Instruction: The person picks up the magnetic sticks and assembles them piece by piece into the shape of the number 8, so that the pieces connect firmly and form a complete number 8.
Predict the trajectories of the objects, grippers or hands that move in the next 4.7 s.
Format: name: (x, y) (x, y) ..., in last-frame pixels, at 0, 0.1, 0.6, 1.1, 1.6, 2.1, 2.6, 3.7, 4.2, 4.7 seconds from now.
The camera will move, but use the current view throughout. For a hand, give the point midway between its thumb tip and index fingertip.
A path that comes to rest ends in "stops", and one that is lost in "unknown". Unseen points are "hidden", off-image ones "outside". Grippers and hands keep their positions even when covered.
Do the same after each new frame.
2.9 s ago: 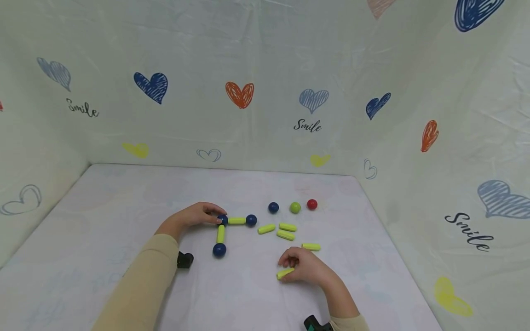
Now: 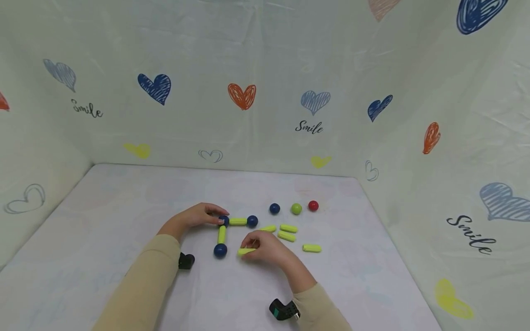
right hand: (238, 256) (236, 256) (230, 255) (227, 255) (232, 254) (231, 254) (230, 254) (264, 221) (270, 213) (268, 211)

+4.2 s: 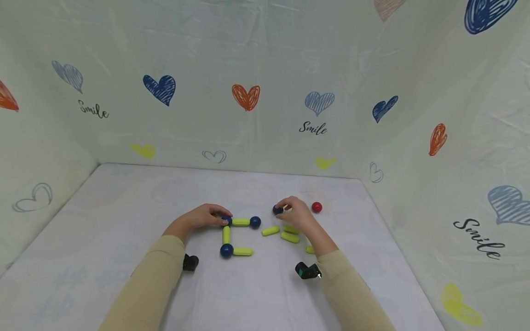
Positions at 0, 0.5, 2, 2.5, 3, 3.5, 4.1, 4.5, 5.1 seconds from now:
dark blue magnetic ball: (277, 210) (277, 210) (277, 214) (277, 220) (274, 226) (268, 234) (262, 242) (260, 245) (258, 247)
right hand: (273, 214) (271, 212) (269, 219) (268, 227) (264, 234) (258, 243) (252, 251) (250, 253) (247, 256)

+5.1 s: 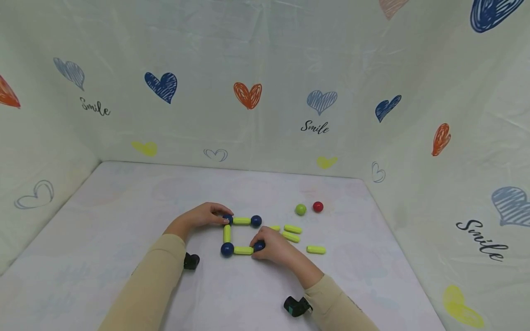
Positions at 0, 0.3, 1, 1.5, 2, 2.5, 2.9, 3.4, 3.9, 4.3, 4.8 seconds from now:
right hand: (247, 254) (247, 255) (245, 254) (245, 251) (244, 252) (247, 251) (257, 244) (265, 237) stops

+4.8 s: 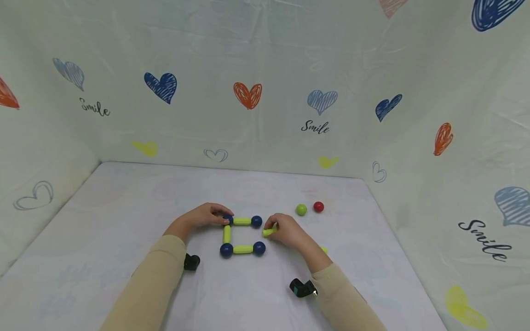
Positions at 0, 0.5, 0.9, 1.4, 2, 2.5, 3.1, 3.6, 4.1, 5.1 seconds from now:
yellow-green magnetic stick: (243, 249) (243, 249) (243, 249) (243, 249) (243, 249) (243, 249) (243, 249) (243, 249) (243, 250) (253, 237)
dark blue magnetic ball: (259, 248) (259, 248) (259, 248) (259, 248) (259, 248) (259, 248) (259, 248) (259, 248) (259, 251) (268, 236)
yellow-green magnetic stick: (271, 231) (266, 232) (260, 231) (259, 229) (258, 231) (258, 233) (258, 234) (257, 234) (257, 235) (266, 223)
dark blue magnetic ball: (229, 220) (228, 220) (228, 220) (229, 220) hidden hidden (228, 220) (227, 220) (227, 220) (236, 211)
dark blue magnetic ball: (256, 222) (256, 222) (256, 222) (256, 222) (256, 222) (256, 222) (256, 222) (256, 222) (257, 221) (263, 210)
dark blue magnetic ball: (226, 250) (226, 250) (226, 250) (226, 250) (226, 250) (226, 250) (226, 250) (226, 250) (226, 250) (237, 238)
yellow-green magnetic stick: (242, 222) (242, 222) (242, 222) (242, 222) (242, 222) (242, 222) (242, 222) (242, 222) (242, 221) (250, 212)
yellow-green magnetic stick: (227, 234) (227, 234) (227, 234) (227, 234) (227, 234) (227, 234) (227, 234) (227, 234) (227, 234) (237, 223)
right hand: (264, 235) (259, 235) (254, 231) (254, 227) (254, 228) (254, 230) (254, 232) (255, 232) (253, 238) (263, 230)

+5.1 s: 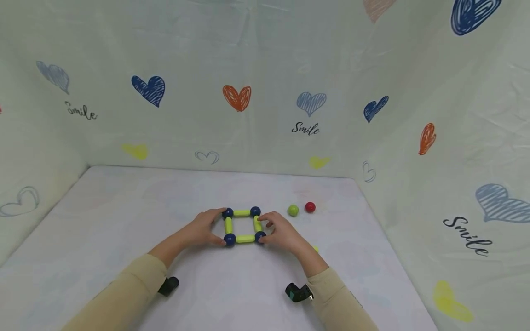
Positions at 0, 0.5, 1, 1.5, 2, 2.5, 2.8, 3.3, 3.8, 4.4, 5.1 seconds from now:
yellow-green magnetic stick: (245, 239) (251, 235) (254, 231) stops
dark blue magnetic ball: (260, 237) (266, 232) (268, 229) stops
yellow-green magnetic stick: (258, 224) (262, 219) (264, 216) stops
yellow-green magnetic stick: (285, 238) (285, 238) (283, 236) (283, 237) (283, 238) (279, 239) (273, 241) (264, 243) (254, 245) (246, 248) (243, 247)
dark blue magnetic ball: (229, 240) (236, 236) (240, 232) stops
yellow-green magnetic stick: (229, 225) (234, 223) (237, 219) stops
left hand: (222, 228) (229, 225) (234, 226) (237, 232) (238, 231) (237, 229) (236, 223) (237, 220) stops
right hand: (255, 232) (270, 231) (276, 237) (277, 239) (277, 240) (273, 241) (268, 242) (257, 241) (247, 243) (240, 245) (237, 246)

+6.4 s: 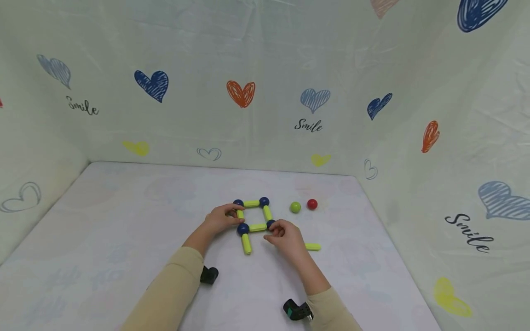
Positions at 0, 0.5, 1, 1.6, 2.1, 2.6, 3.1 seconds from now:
right hand: (264, 236) (277, 233) (281, 230) stops

